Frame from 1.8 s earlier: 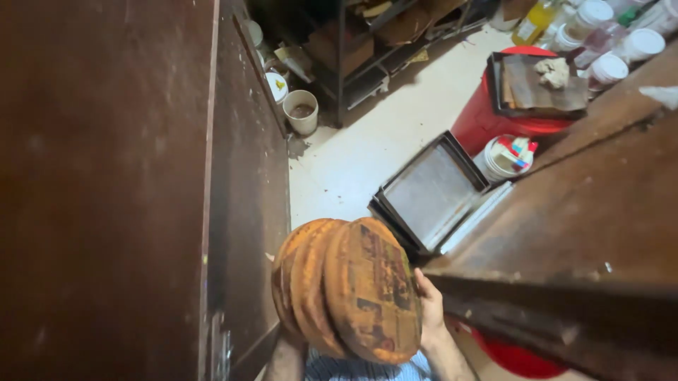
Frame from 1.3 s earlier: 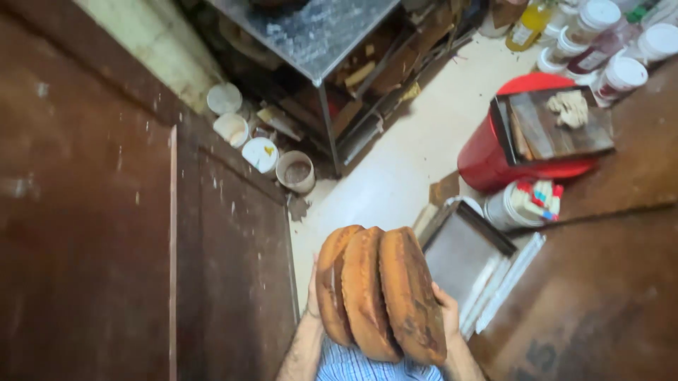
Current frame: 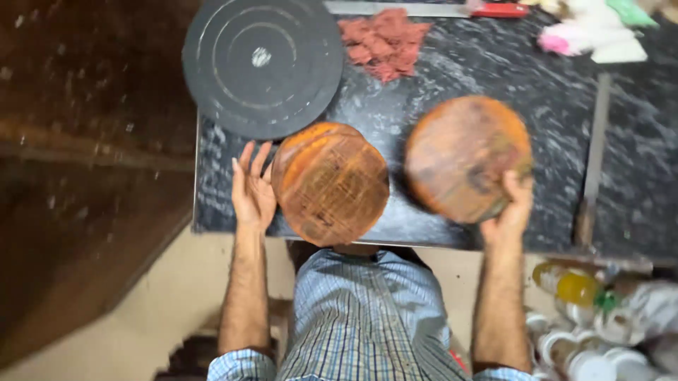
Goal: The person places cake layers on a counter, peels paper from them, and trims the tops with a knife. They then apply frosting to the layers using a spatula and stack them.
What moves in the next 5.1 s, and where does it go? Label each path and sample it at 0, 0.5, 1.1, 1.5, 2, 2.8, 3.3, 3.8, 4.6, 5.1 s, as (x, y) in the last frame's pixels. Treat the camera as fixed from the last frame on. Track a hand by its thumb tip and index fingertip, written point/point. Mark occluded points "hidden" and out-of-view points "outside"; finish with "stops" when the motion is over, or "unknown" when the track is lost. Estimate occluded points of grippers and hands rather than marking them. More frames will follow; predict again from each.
round golden cake layer: (468, 159) (488, 144) (513, 168) (589, 173) (594, 173) stops
round golden cake layer: (333, 186) (336, 191) (400, 191) (477, 184) (499, 207) (451, 185) (499, 181) (505, 187) (502, 181) (459, 162)
greasy newspaper liner: (337, 190) (341, 192) (410, 193) (491, 190) (483, 191) (473, 193) (505, 201) (511, 208) (488, 210) (488, 171)
greasy newspaper liner: (467, 160) (489, 144) (510, 169) (590, 172) (596, 173) stops
left hand: (242, 166)/(262, 146) (308, 209)/(277, 211) (389, 205)/(362, 189) (468, 199)/(446, 153) (502, 232)/(501, 182) (453, 200)/(443, 161) (497, 210)/(492, 159) (500, 214)/(500, 166) (499, 231)/(497, 153) (455, 197)/(439, 146)
right hand: (506, 177)/(512, 156) (503, 175)/(534, 159) (550, 185)/(551, 175) (609, 175)/(638, 166) (529, 202)/(529, 194) (491, 196)/(493, 185) (537, 178)/(535, 167) (529, 192)/(532, 184) (505, 218)/(517, 211) (503, 186)/(514, 156)

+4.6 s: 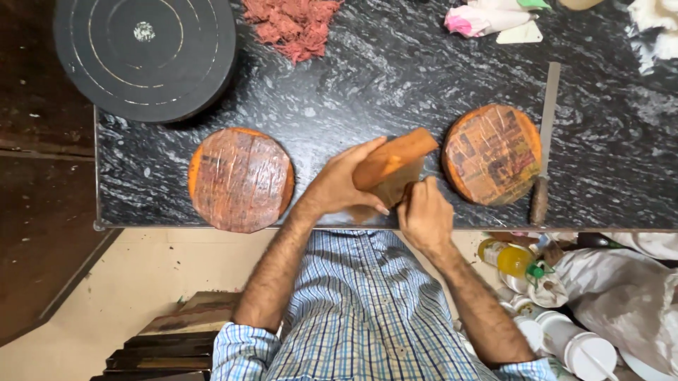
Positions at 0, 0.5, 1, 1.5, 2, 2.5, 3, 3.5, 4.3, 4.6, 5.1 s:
round golden cake layer: (394, 161) (365, 144) (388, 155) (385, 164) (364, 153) (384, 150) (392, 159) (359, 134) (324, 72) stops
round golden cake layer: (242, 179) (242, 179) (242, 179) (242, 179) (242, 179) (242, 179) (242, 179) (242, 179) (240, 177) (245, 178) (310, 195)
greasy newspaper liner: (392, 190) (396, 153) (401, 169) (398, 169) (396, 169) (414, 156) (385, 193) (382, 178) (348, 145) (386, 154) (361, 207)
left hand: (386, 210)/(382, 133) (349, 178)/(336, 127) (386, 184)/(377, 130) (388, 186)/(389, 137) (352, 162)/(348, 120) (371, 177)/(369, 127) (383, 178)/(389, 134) (345, 133)/(338, 93) (223, 186)/(188, 171) (238, 188)/(214, 161) (310, 226)/(296, 176)
right hand: (406, 198)/(416, 191) (406, 167)/(418, 138) (421, 150)/(415, 139) (404, 161)/(411, 148) (407, 189)/(420, 176) (400, 166)/(416, 123) (395, 168)/(400, 159) (412, 192)/(418, 188) (354, 128)/(352, 112) (402, 136)/(387, 132) (343, 180)/(340, 168)

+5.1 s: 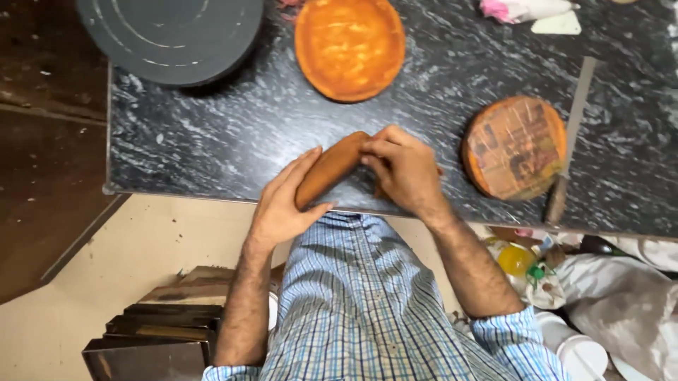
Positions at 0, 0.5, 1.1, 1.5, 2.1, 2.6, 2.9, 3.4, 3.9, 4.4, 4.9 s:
round golden cake layer: (333, 169) (344, 178) (342, 173) (336, 161) (379, 161) (381, 163) (373, 157) (397, 161) (405, 153) (396, 149) (380, 147)
greasy newspaper liner: (381, 188) (383, 207) (389, 204) (392, 202) (404, 195) (403, 207) (390, 217) (419, 192) (418, 198) (402, 200) (405, 203)
greasy newspaper liner: hidden hidden (348, 191) (343, 173) (357, 174) (368, 174) (374, 175) (381, 172) (389, 170) (397, 168) (388, 172)
left hand: (327, 204)/(318, 150) (346, 197)/(335, 158) (338, 199)/(326, 146) (328, 172)/(310, 134) (372, 184)/(366, 142) (375, 188)/(371, 144) (365, 195)/(352, 133) (387, 191)/(383, 138) (394, 172)/(393, 133) (389, 174)/(384, 123) (363, 171)/(354, 124)
right hand: (364, 159)/(363, 146) (366, 175)/(372, 169) (363, 201)/(368, 191) (384, 178)/(388, 157) (397, 160)/(397, 151) (391, 175)/(397, 169) (381, 193)/(386, 179) (415, 166)/(425, 125) (414, 160)/(422, 155) (409, 171)/(416, 162) (397, 174)/(406, 147)

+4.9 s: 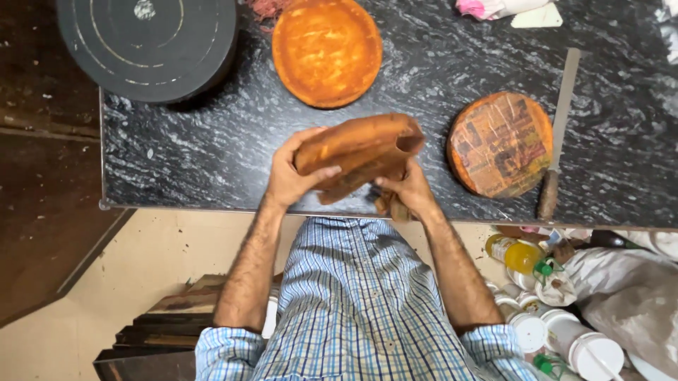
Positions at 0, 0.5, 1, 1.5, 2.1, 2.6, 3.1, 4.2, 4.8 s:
round golden cake layer: (358, 150) (384, 150) (394, 151) (383, 141) (212, 172) (196, 165) stops
greasy newspaper liner: (391, 204) (407, 192) (386, 199) hidden hidden hidden hidden hidden hidden
greasy newspaper liner: (366, 175) (367, 164) (388, 165) (370, 173) (385, 129) (400, 157) hidden hidden hidden
left hand: (339, 175)/(327, 129) (380, 170)/(373, 131) (385, 161)/(396, 127) (370, 183)/(382, 112) (181, 173)/(159, 168) (234, 156)/(206, 143) (421, 178)/(416, 171) (437, 149)/(425, 141) (488, 158)/(468, 111)
right hand: (380, 176)/(389, 148) (412, 157)/(412, 138) (394, 155)/(400, 152) (397, 191)/(393, 182) (355, 170)/(380, 123) (401, 159)/(404, 152) (537, 266)/(530, 264) (659, 283)/(659, 280) (551, 205)/(554, 196)

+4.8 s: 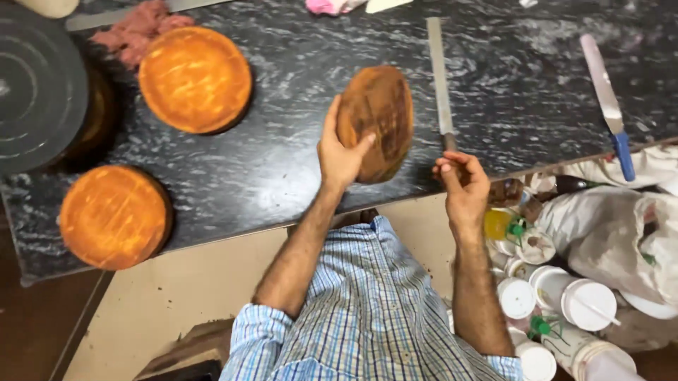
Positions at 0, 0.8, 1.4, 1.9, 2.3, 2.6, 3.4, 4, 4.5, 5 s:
round golden cake layer: (375, 124) (368, 140) (354, 148) (346, 136) (347, 138) (353, 144) (319, 149) (357, 146) (354, 147) (350, 145)
greasy newspaper liner: (381, 126) (372, 143) (365, 156) (353, 171) (351, 168) (350, 167) (346, 163) (375, 162) (367, 174) (356, 187)
left hand: (373, 135)/(338, 96) (368, 167)/(346, 123) (353, 198)/(327, 121) (358, 187)/(323, 118) (357, 178)/(337, 123) (359, 169)/(345, 124) (311, 163)/(280, 121) (350, 169)/(337, 128) stops
right hand: (445, 164)/(446, 155) (363, 154)/(367, 149) (372, 178)/(377, 169) (375, 166)/(365, 164) (361, 137)/(358, 128) (368, 152)/(365, 134) (366, 159)/(383, 144) (390, 139)/(383, 109) (364, 149)/(365, 140) (372, 146)/(365, 140)

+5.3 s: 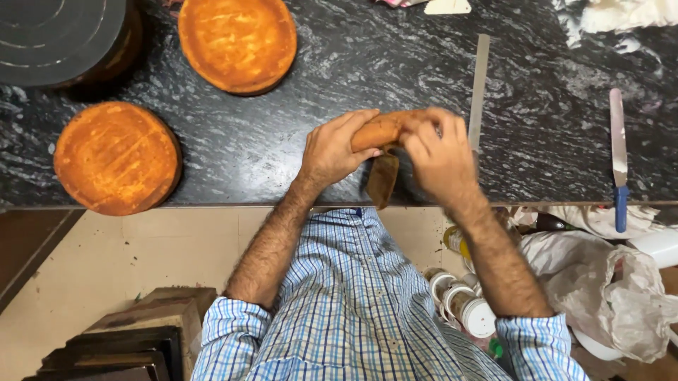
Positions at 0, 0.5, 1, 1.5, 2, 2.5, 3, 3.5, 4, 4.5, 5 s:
round golden cake layer: (390, 131) (347, 126) (390, 128) (394, 129) (394, 134) (396, 124) (402, 130) (398, 125) (408, 129) (395, 118) (306, 136)
greasy newspaper liner: (382, 178) (368, 155) (397, 150) (395, 148) (405, 150) (408, 144) (403, 151) (396, 148) (402, 152) (404, 141) (362, 180)
left hand: (380, 153)/(375, 110) (331, 144)/(320, 106) (376, 147)/(377, 106) (385, 145)/(384, 111) (386, 150)/(392, 116) (389, 142)/(384, 104) (395, 147)/(394, 112) (389, 142)/(388, 105) (394, 144)/(397, 109) (384, 136)/(377, 94) (289, 135)/(255, 120)
right hand: (412, 148)/(409, 138) (398, 166)/(418, 136) (422, 140)/(418, 101) (404, 133)/(412, 132) (413, 133)/(414, 129) (423, 152)/(431, 146) (412, 129)/(415, 123) (417, 155)/(423, 151) (410, 139)/(418, 135) (430, 159)/(437, 156) (367, 174)/(377, 140)

